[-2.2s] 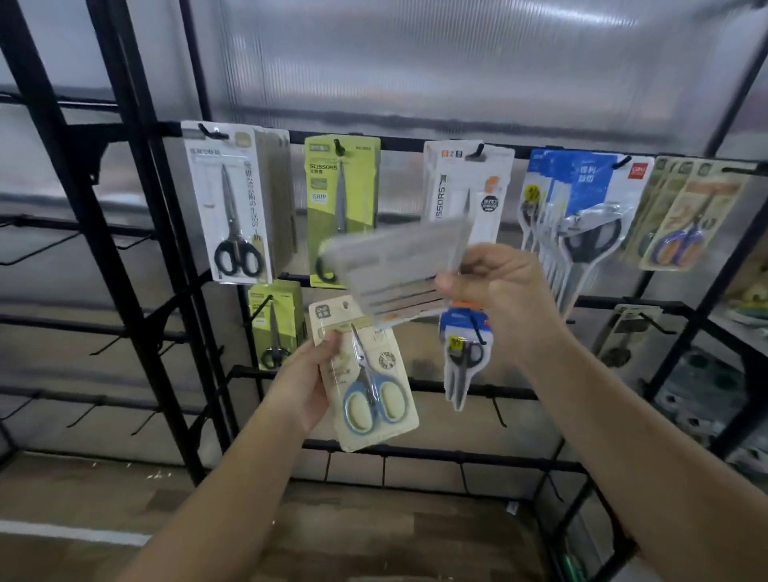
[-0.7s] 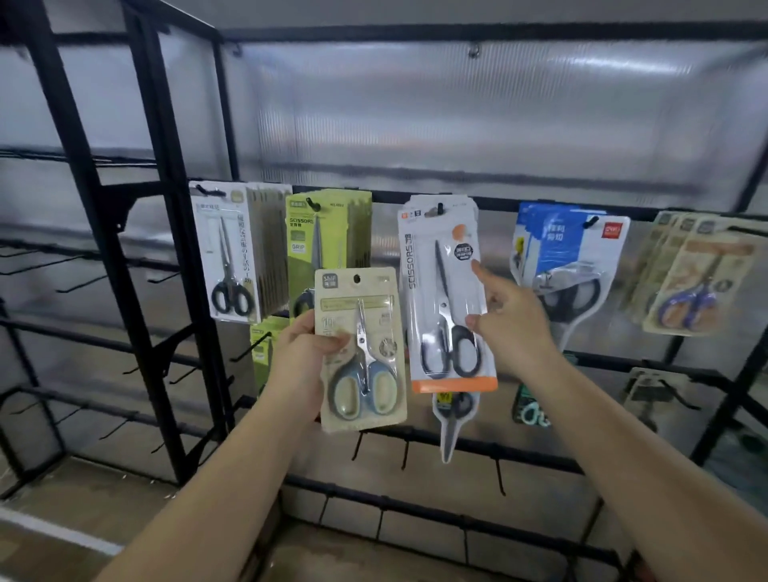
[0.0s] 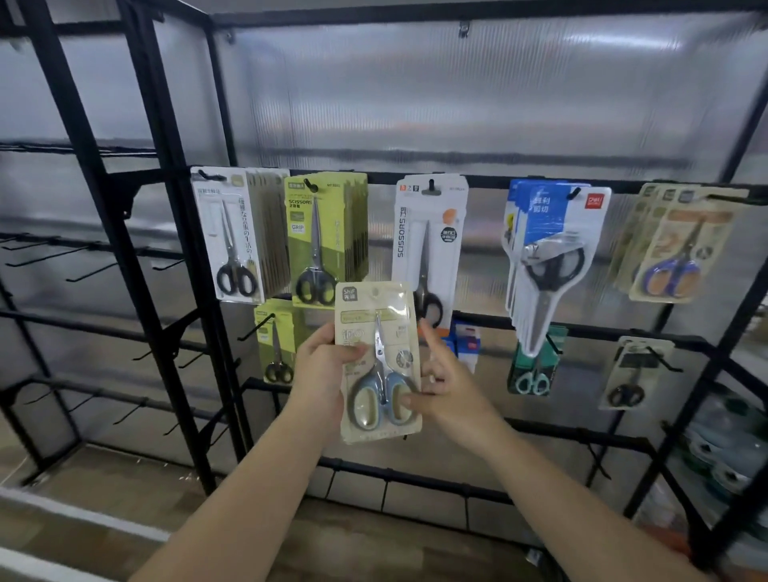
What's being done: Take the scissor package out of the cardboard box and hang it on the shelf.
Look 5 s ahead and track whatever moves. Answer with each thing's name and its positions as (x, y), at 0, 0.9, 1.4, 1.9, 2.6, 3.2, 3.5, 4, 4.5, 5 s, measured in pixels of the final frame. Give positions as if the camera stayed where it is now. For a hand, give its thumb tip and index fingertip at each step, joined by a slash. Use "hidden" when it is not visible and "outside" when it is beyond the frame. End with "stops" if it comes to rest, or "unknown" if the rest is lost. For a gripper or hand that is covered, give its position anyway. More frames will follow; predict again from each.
beige package of blue scissors: (379, 360) (757, 278) (679, 259) stops
white package of black scissors: hidden hidden hidden hidden outside outside outside outside (402, 564) (451, 404)
white package of black scissors: hidden hidden hidden hidden outside outside outside outside outside (656, 452)
white package of black scissors: hidden hidden hidden hidden outside outside outside outside (466, 541) (492, 359)
left hand: (362, 354)/(369, 320) (567, 293)/(586, 261) (524, 293)/(541, 260) (411, 442)/(420, 416) outside outside outside outside (416, 570)/(411, 565) (475, 391)/(471, 372)
right hand: (397, 395)/(414, 317) outside (709, 290)/(711, 260) (534, 455)/(520, 419) outside outside outside outside outside/(508, 580) (586, 440)/(581, 398)

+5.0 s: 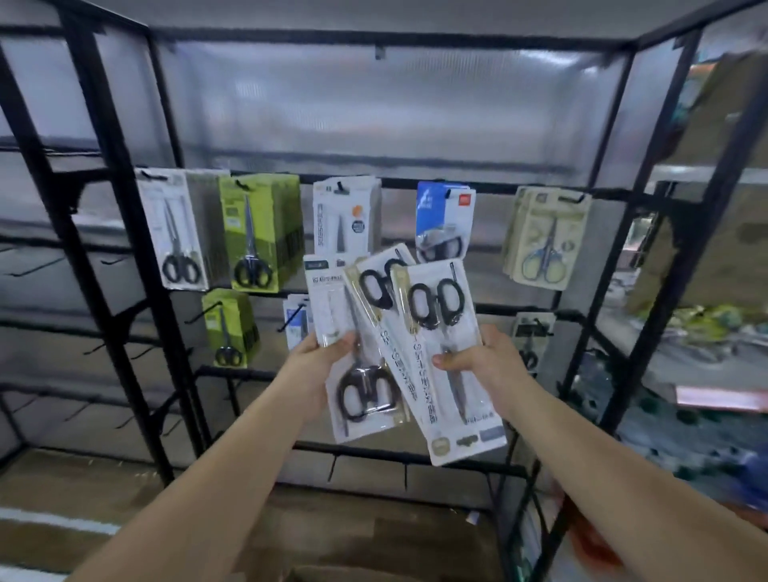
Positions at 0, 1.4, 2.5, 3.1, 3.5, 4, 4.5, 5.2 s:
white package of black scissors: (348, 354) (314, 266) (233, 425) (134, 419) (81, 312) (44, 241) (73, 263) (125, 262)
white package of black scissors: (450, 360) (390, 279) (462, 406) (294, 393) (167, 300) (102, 227) (76, 200) (76, 200)
white package of black scissors: (390, 324) (373, 359) (266, 455) (167, 449) (112, 339) (66, 266) (86, 286) (152, 313)
left hand: (356, 338)/(357, 326) (344, 298)/(351, 295) (238, 414)/(253, 412) (137, 408)/(158, 405) (85, 304)/(113, 306) (33, 227)/(67, 236) (59, 247)/(101, 255) (105, 255)/(140, 273)
right hand: (434, 369)/(437, 342) (403, 284)/(456, 256) (484, 408)/(485, 342) (332, 399)/(326, 335) (233, 305)/(216, 243) (165, 223)/(162, 167) (102, 279)/(117, 265) (188, 299)/(187, 283)

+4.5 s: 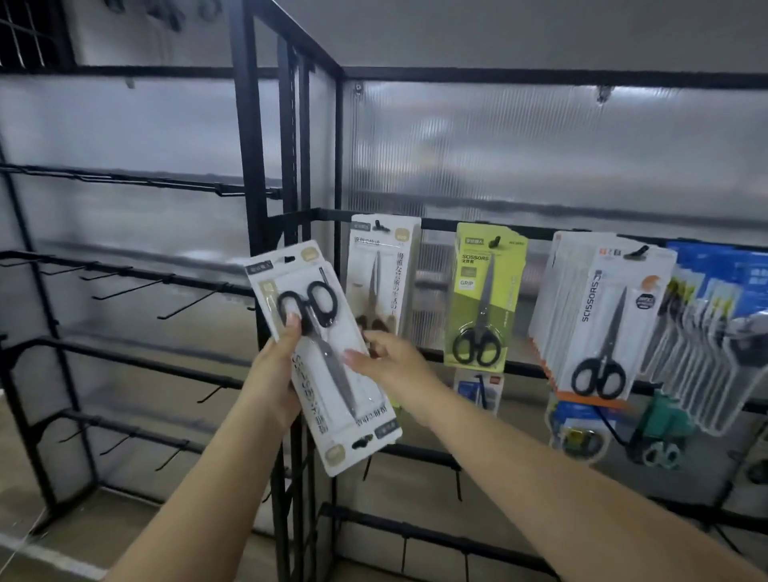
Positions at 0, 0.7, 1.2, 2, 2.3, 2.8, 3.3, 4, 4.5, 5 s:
white package of black scissors: (300, 330) (357, 330) (336, 316) (290, 361) (289, 364) (302, 361) (349, 298) (369, 303) (371, 294) (371, 294)
white package of black scissors: (331, 366) (429, 417) (430, 332) (390, 301) (379, 299) (398, 289) (398, 289) hidden hidden hidden
left hand: (298, 312)/(318, 318) (348, 325)/(367, 344) (353, 328)/(369, 323) (279, 342)/(281, 340) (277, 344)/(279, 346) (293, 336)/(281, 326) (335, 270)/(317, 235) (352, 276)/(340, 240) (398, 279)/(394, 229) (528, 343)/(531, 296)
right hand: (342, 355)/(346, 334) (439, 388)/(423, 361) (426, 330)/(479, 285) (409, 273)/(407, 214) (396, 280)/(397, 217) (411, 305)/(407, 268) (475, 310)/(461, 267) (491, 306)/(477, 264) (493, 321)/(481, 278) (577, 377)/(561, 332)

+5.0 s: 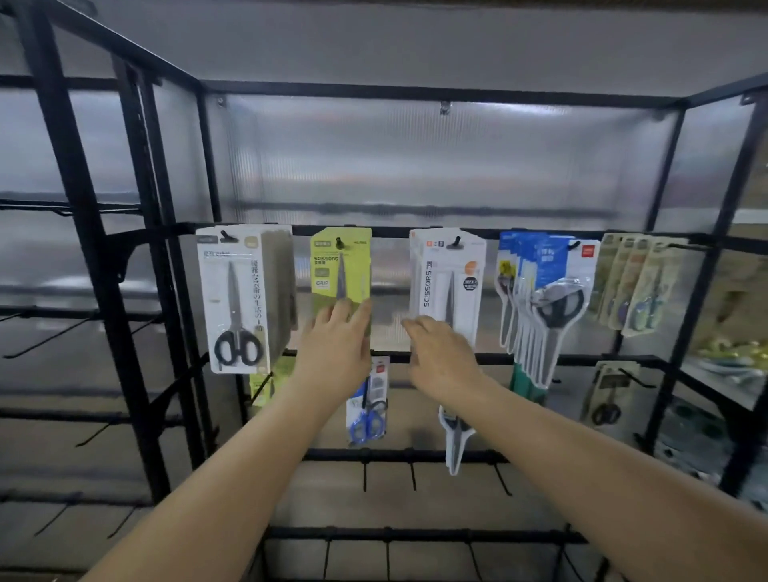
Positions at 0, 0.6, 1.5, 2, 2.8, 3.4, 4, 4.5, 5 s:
lime green scissor package: hidden hidden outside outside outside (484, 552) (567, 475) (520, 422) (520, 417)
teal scissor package: hidden outside outside outside outside (374, 578) (463, 436) (455, 417) (482, 473)
left hand: (364, 331)/(367, 288) (450, 567)/(432, 517) outside outside outside outside/(374, 573) (461, 385)/(467, 415) (477, 413)/(464, 401) (498, 443)/(484, 432)
right hand: (412, 356)/(401, 318) (544, 556)/(518, 509) outside outside outside outside/(499, 578) (627, 470)/(626, 472) (591, 374)/(600, 331) (570, 432)/(576, 367)

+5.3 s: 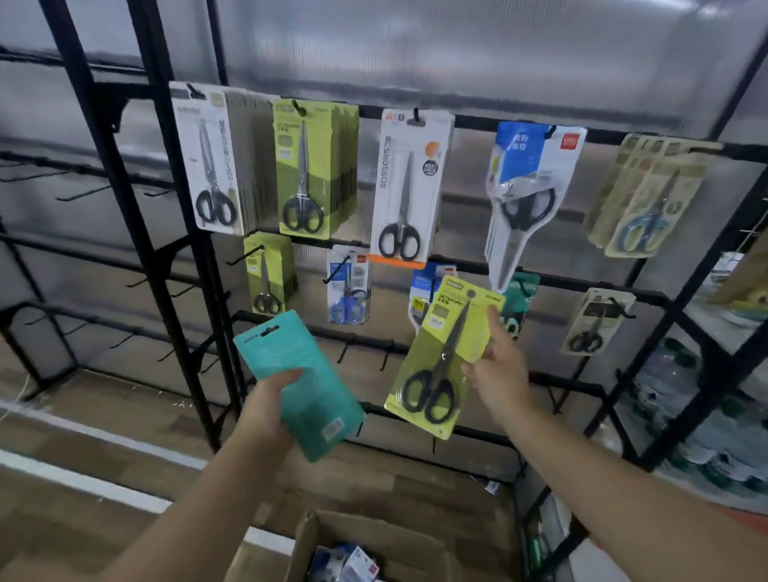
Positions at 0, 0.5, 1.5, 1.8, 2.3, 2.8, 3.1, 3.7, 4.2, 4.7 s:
lime green scissor package: (445, 356) (303, 332) (261, 280) stops
teal scissor package: (299, 384) (178, 330) (172, 300) (198, 297) (301, 301) (460, 377) (524, 362) (534, 335) (515, 323) (510, 309)
left hand: (305, 370)/(311, 357) (183, 330)/(192, 315) (174, 296)/(179, 285) (191, 294)/(209, 286) (252, 312)/(277, 288) (329, 358)/(353, 352) (414, 355)/(440, 340) (447, 372)/(465, 357) (440, 356)/(456, 339) (404, 386)/(418, 370)
right hand: (467, 367)/(485, 309) (311, 330)/(315, 281) (234, 288)/(233, 279) (195, 306)/(203, 303) (302, 312)/(302, 297) (475, 382)/(500, 342) (543, 350)/(550, 317) (554, 323)/(547, 301) (524, 317)/(522, 311) (504, 376)/(497, 360)

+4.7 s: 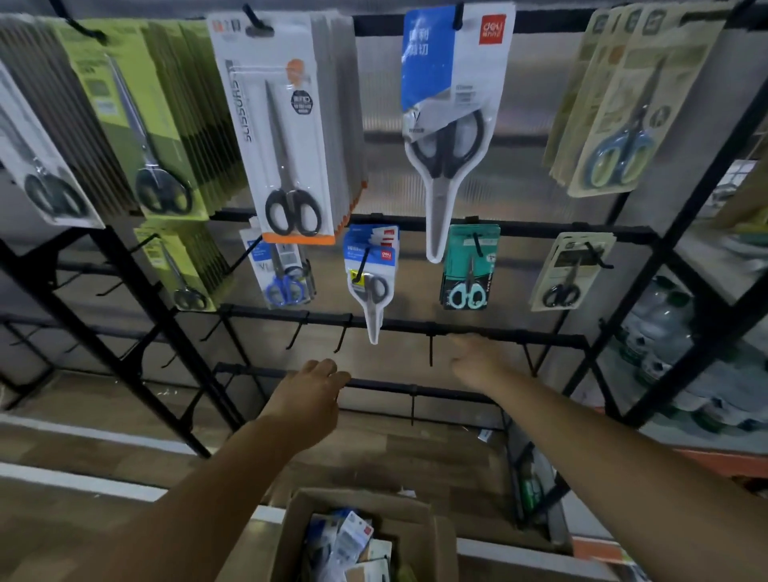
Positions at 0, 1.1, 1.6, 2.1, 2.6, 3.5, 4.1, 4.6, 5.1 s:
blue and white tapered scissor packages: (340, 542) (340, 542) (340, 542) (339, 547) (315, 580) (126, 373) (219, 355) (180, 325) (156, 311)
pair of white scissor packages with orange back labels: (372, 566) (372, 566) (372, 566) (368, 581) outside (330, 417) (318, 327) (309, 434) (327, 409)
left hand: (329, 389)/(350, 363) outside (346, 574)/(311, 544) (329, 581)/(304, 546) outside (119, 440)/(118, 421) (217, 412)/(243, 390) (208, 452)/(257, 398) (244, 449)/(269, 367)
right hand: (455, 356)/(450, 336) outside outside/(386, 545) outside/(378, 551) outside (376, 468)/(375, 430) (500, 316)/(487, 304) (447, 319)/(447, 338) (450, 331)/(432, 316)

